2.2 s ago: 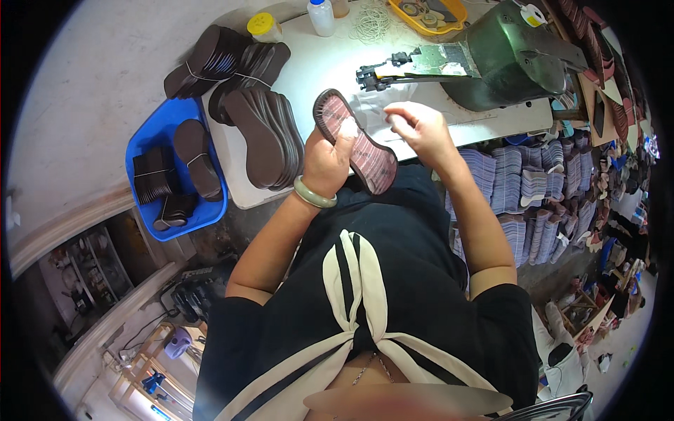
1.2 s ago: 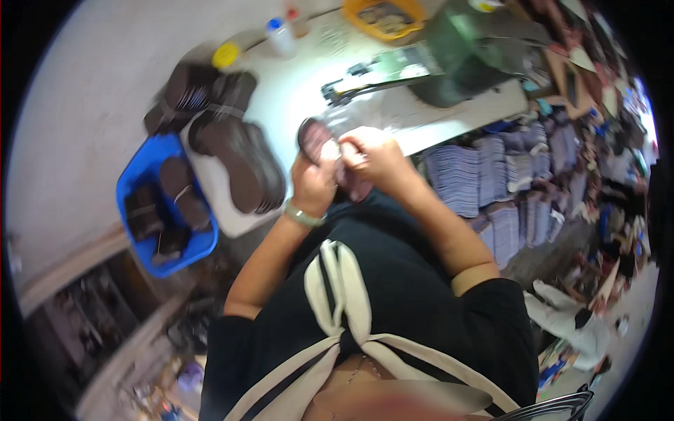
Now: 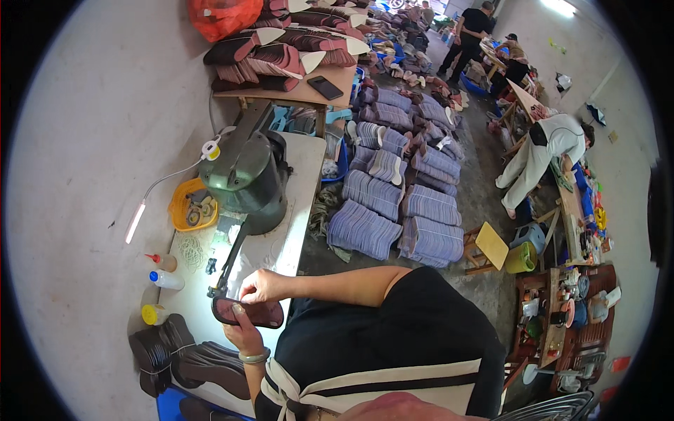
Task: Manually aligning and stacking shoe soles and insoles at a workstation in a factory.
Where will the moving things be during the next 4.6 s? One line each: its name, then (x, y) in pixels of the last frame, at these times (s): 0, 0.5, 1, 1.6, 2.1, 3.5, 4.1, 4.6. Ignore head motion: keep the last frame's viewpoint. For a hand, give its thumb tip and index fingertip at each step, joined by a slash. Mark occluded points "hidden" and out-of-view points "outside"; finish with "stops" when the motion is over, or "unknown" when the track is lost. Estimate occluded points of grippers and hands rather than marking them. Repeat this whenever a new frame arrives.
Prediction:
pink insole with brown edging and backing: (249, 313) (251, 311) (257, 312) (253, 311) (230, 317) (245, 320) stops
left hand: (236, 307)/(234, 304) (245, 303)/(236, 301) (249, 306)/(244, 302) (238, 311)/(238, 303) (216, 316)/(220, 310) (231, 318)/(235, 312) (232, 318)/(232, 312) (234, 319)/(228, 316)

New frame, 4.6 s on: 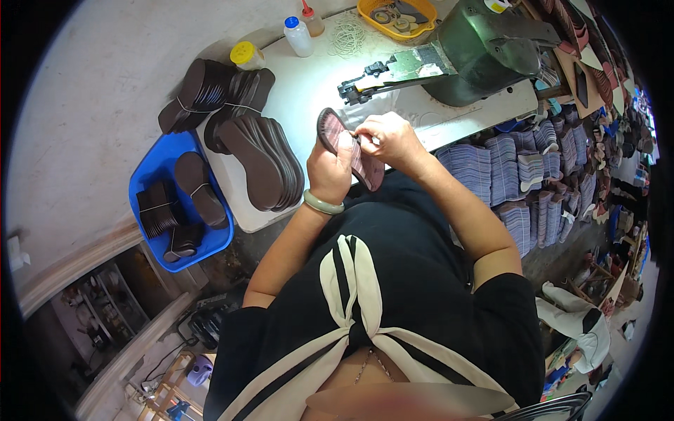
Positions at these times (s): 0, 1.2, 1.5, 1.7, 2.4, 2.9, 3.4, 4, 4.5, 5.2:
pink insole with brown edging and backing: (352, 149) (346, 149) (339, 144) (346, 144) (347, 131) (347, 123) (362, 104) (358, 106) (359, 109) (368, 94)
left hand: (348, 138)/(341, 128) (337, 135)/(341, 134) (335, 132)/(340, 123) (338, 130)/(346, 122) (339, 116)/(345, 111) (335, 104)/(336, 100) (351, 81)/(337, 73) (348, 86)/(346, 80) (344, 87)/(344, 85) (355, 63)/(350, 71)
right hand: (362, 135)/(360, 130) (355, 137)/(350, 130) (349, 137)/(347, 135) (358, 130)/(357, 127) (357, 115)/(357, 114) (353, 147)/(356, 115) (363, 125)/(368, 91) (371, 97)/(368, 93) (362, 126)/(365, 97) (391, 112)/(394, 107)

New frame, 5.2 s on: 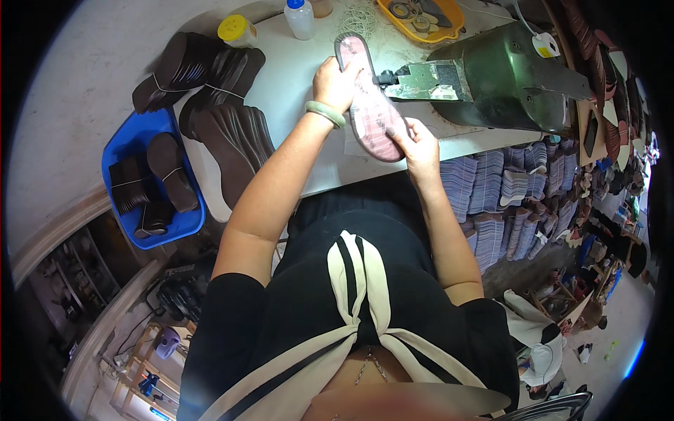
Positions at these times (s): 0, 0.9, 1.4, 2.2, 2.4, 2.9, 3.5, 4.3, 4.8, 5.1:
pink insole with brown edging and backing: (369, 100) (287, 140) (221, 164) hidden hidden hidden hidden hidden hidden hidden
stack of brown insoles: (234, 149) (234, 149) (235, 153) (271, 163) (289, 157) (282, 156) (292, 185) (289, 158) (288, 158) (255, 161)
left hand: (361, 62)/(353, 68) (284, 115)/(291, 109) (203, 143)/(197, 134) (256, 175)/(214, 162) (259, 166)/(244, 152) (264, 171)/(254, 158) (292, 215)/(260, 179) (278, 153)/(235, 148) (270, 153)/(248, 152) (257, 186)/(239, 165)
right hand: (391, 128)/(394, 120) (305, 192)/(307, 164) (236, 205)/(229, 180) (282, 152)/(292, 141) (297, 162)/(310, 124) (294, 161)/(302, 122) (314, 201)/(302, 169) (302, 148)/(323, 129) (299, 147)/(313, 142) (285, 188)/(293, 146)

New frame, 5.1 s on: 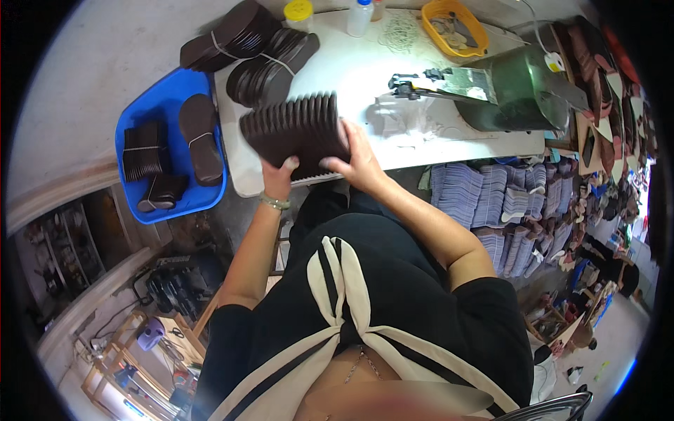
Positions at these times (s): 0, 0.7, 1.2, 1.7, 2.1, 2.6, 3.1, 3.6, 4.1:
stack of brown insoles: (296, 135) (359, 184) (363, 205) (342, 217) (282, 228) (175, 222) (161, 162) (175, 136) (171, 145)
white elastic band: hidden hidden (446, 145) (288, 196) (244, 198) (176, 223) (160, 159) (174, 138) (170, 139)
left hand: (297, 157)/(279, 137) (329, 169)/(324, 145) (332, 169)/(331, 145) (301, 184)/(284, 159) (248, 196)/(254, 199) (175, 212)/(184, 204) (166, 146)/(180, 145) (180, 139)/(173, 142) (205, 181)/(196, 178)
right hand: (327, 161)/(342, 121) (429, 163)/(425, 154) (442, 138)/(441, 139) (290, 174)/(285, 176) (253, 169)/(244, 144) (211, 224)/(213, 201) (174, 153)/(186, 137) (192, 130)/(203, 118) (187, 166)/(185, 153)

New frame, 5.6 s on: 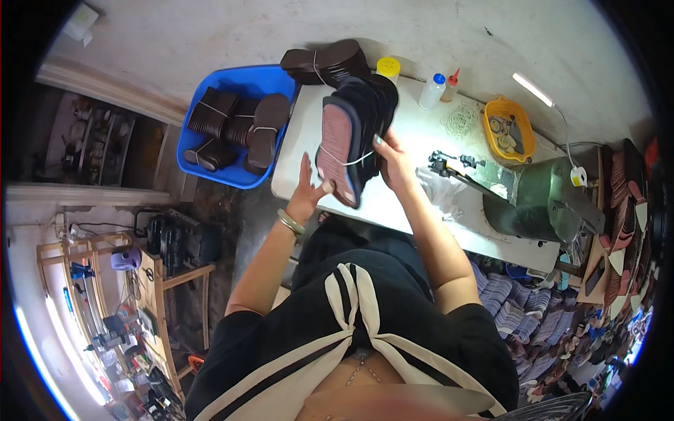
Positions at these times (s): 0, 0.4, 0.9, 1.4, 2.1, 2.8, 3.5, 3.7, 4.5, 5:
stack of black-edged pink insoles: (356, 139) (337, 192) (306, 222) (321, 195) (319, 197) (388, 178) (398, 175) (398, 174) (403, 180) (403, 180)
pink insole with black edging: (339, 151) (331, 193) (303, 222) (313, 194) (310, 197) (388, 177) (402, 174) (402, 174) (412, 172) (428, 164)
white elastic band: (347, 162) (328, 183) (403, 181) hidden hidden hidden hidden hidden hidden hidden
white paper piece: hidden hidden (425, 157) (425, 157) (423, 132) (440, 143) (440, 143) (440, 143) hidden hidden
left hand: (331, 183)/(310, 156) (318, 191)/(333, 188) (294, 218)/(320, 194) (301, 187)/(316, 189) (303, 192)/(315, 191) (385, 172)/(381, 162) (383, 196)/(379, 192) (380, 196)/(379, 191) (405, 184)/(414, 184) (428, 164)/(431, 161)
right hand: (371, 144)/(369, 122) (350, 188)/(348, 174) (401, 182)/(397, 185) (424, 188)/(425, 183) (410, 147)/(412, 140) (437, 211)/(445, 201) (386, 209)/(402, 185) (388, 208)/(405, 184) (410, 200)/(405, 188) (428, 180)/(437, 167)

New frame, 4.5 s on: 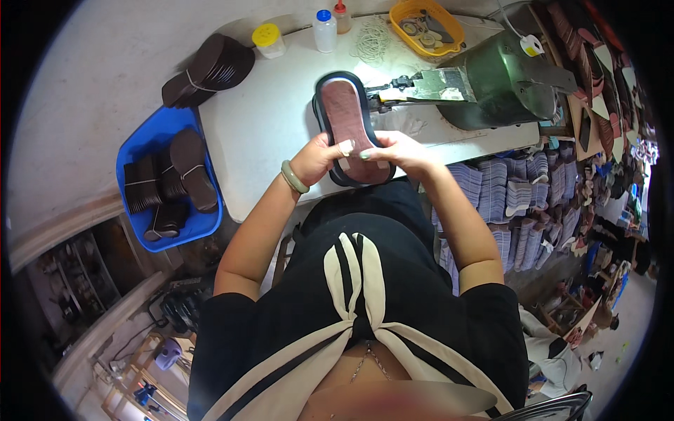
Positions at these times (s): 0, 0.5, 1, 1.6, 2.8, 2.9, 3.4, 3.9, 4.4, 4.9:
pink insole with black edging: (351, 126) (362, 108) (379, 90) (357, 88) (380, 121) (382, 117) (384, 97) (361, 78) (345, 114) (391, 129)
left hand: (349, 143)/(359, 136) (362, 108)/(363, 102) (374, 75)/(376, 79) (372, 90)/(379, 83) (375, 89)/(354, 81) (374, 84)/(353, 78) (357, 62)/(328, 59) (379, 85)/(383, 77) (379, 89)/(386, 76) (385, 91)/(371, 76)
right hand: (364, 156)/(353, 146) (372, 125)/(373, 107) (398, 129)/(382, 129) (383, 103)/(372, 118) (381, 168)/(360, 166) (388, 166)/(372, 167) (403, 128)/(388, 137) (385, 102)/(370, 112) (397, 100)/(386, 112) (406, 158)/(400, 145)

